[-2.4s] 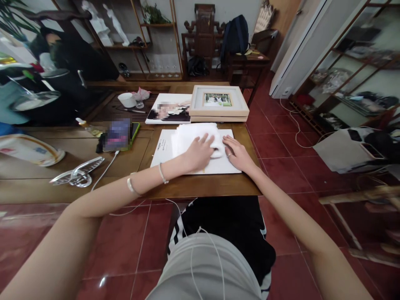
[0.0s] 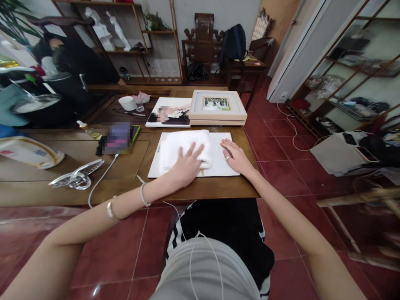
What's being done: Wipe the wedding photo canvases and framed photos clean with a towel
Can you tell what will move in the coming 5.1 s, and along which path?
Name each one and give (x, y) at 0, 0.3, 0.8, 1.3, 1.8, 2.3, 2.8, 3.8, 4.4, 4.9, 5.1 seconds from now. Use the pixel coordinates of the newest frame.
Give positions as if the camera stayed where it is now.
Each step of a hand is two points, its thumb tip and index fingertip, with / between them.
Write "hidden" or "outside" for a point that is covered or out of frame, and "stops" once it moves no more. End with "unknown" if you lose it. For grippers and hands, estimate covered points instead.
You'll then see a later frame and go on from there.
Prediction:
white towel: (185, 150) (186, 174) (179, 140) (169, 168) (175, 140) (169, 147) (167, 152) (159, 170) (159, 136) (154, 170) (159, 157)
left hand: (197, 166)/(200, 165) (195, 197)/(200, 193) (195, 150)/(195, 148) (179, 185)/(182, 188) (188, 152)/(190, 151) (178, 163)/(183, 166) (176, 168)/(180, 170) (161, 191)/(167, 199) (171, 147)/(174, 145) (156, 191)/(160, 200) (165, 174)/(169, 179)

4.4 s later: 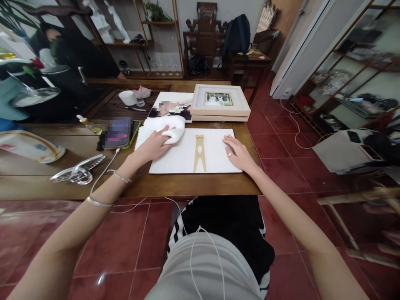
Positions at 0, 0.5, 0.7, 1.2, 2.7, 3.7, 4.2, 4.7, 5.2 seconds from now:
white towel: (161, 132) (155, 166) (161, 153) (167, 130) (188, 159) (198, 156) (201, 141) (211, 133) (201, 163)
left hand: (173, 143)/(176, 140) (158, 187)/(161, 195) (166, 170)/(171, 175) (179, 143)/(180, 144) (196, 177)/(201, 178) (209, 172)/(213, 170) (214, 156)/(216, 152) (225, 148)/(227, 144) (212, 182)/(214, 180)
right hand: (225, 147)/(219, 141) (226, 148)/(219, 140) (226, 147)/(219, 140) (226, 147)/(219, 141) (226, 148)/(219, 141) (225, 148)/(219, 141) (226, 148)/(219, 141) (237, 135)/(232, 130) (225, 143)/(219, 139)

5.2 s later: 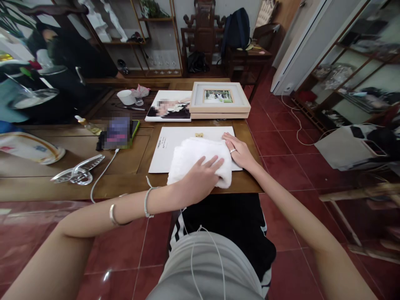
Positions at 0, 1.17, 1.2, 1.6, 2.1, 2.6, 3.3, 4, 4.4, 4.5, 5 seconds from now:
white towel: (201, 162) (196, 158) (196, 153) (185, 130) (189, 170) (174, 130) (172, 151) (170, 142) (166, 158) (166, 149) (162, 132)
left hand: (212, 180)/(214, 179) (207, 176)/(211, 173) (207, 171)/(211, 169) (199, 141)/(204, 136) (200, 190)/(203, 188) (192, 138)/(194, 136) (184, 166)/(186, 170) (181, 159)/(182, 164) (174, 176)/(178, 182) (176, 166)/(176, 172) (176, 145)/(176, 146)

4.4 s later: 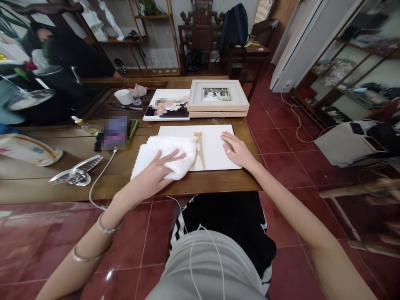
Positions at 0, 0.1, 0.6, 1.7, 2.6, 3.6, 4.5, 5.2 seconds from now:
white towel: (165, 157) (165, 149) (161, 131) (165, 126) (174, 130) (193, 151) (201, 162) (199, 128)
left hand: (173, 175)/(177, 181) (176, 166)/(176, 171) (175, 144)/(175, 145) (181, 137)/(182, 136) (194, 136)/(195, 139) (203, 169)/(209, 167) (217, 180)/(216, 176) (213, 142)/(218, 136)

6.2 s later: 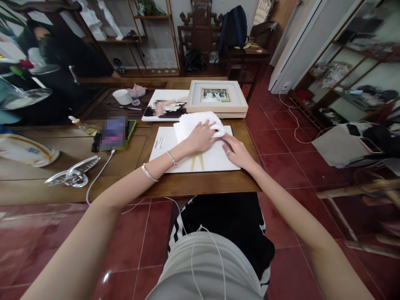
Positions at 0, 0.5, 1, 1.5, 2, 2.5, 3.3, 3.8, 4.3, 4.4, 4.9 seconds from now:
white towel: (198, 128) (213, 137) (203, 165) (198, 129) (199, 166) (202, 130) (200, 153) (195, 131) (194, 169) (194, 163) (180, 133)
left hand: (218, 137)/(219, 133) (228, 152)/(229, 150) (216, 186)/(217, 183) (213, 142)/(215, 137) (213, 184)/(214, 179) (222, 136)/(221, 134) (214, 167)/(214, 162) (210, 144)/(211, 139) (205, 189)/(209, 185) (203, 181)/(208, 178) (194, 146)/(196, 143)
right hand: (224, 145)/(217, 135) (236, 131)/(230, 124) (225, 142)/(218, 136) stops

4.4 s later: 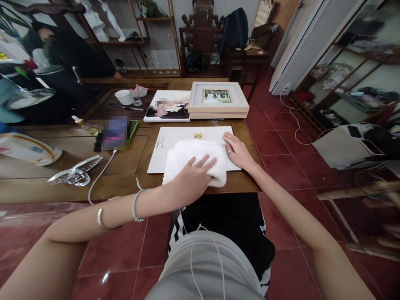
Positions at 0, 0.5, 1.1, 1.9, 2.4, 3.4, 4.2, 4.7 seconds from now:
white towel: (195, 163) (181, 134) (174, 152) (160, 167) (164, 140) (164, 156) (152, 138) (153, 140)
white-backed photo canvas with gold stand: (195, 148) (195, 148) (195, 148) (195, 148) (195, 148) (195, 148) (196, 150) (207, 180)
left hand: (204, 181)/(208, 178) (195, 146)/(197, 143) (183, 168)/(189, 168) (165, 185)/(173, 191) (176, 155)/(179, 158) (174, 172)/(181, 175) (159, 148)/(154, 157) (158, 151)/(152, 160)
right hand: (224, 144)/(218, 137) (225, 144)/(218, 137) (225, 144)/(219, 137) (225, 144)/(218, 136) (224, 144)/(219, 136) (224, 144)/(218, 136) (193, 177)/(191, 155) (216, 193)/(204, 184)

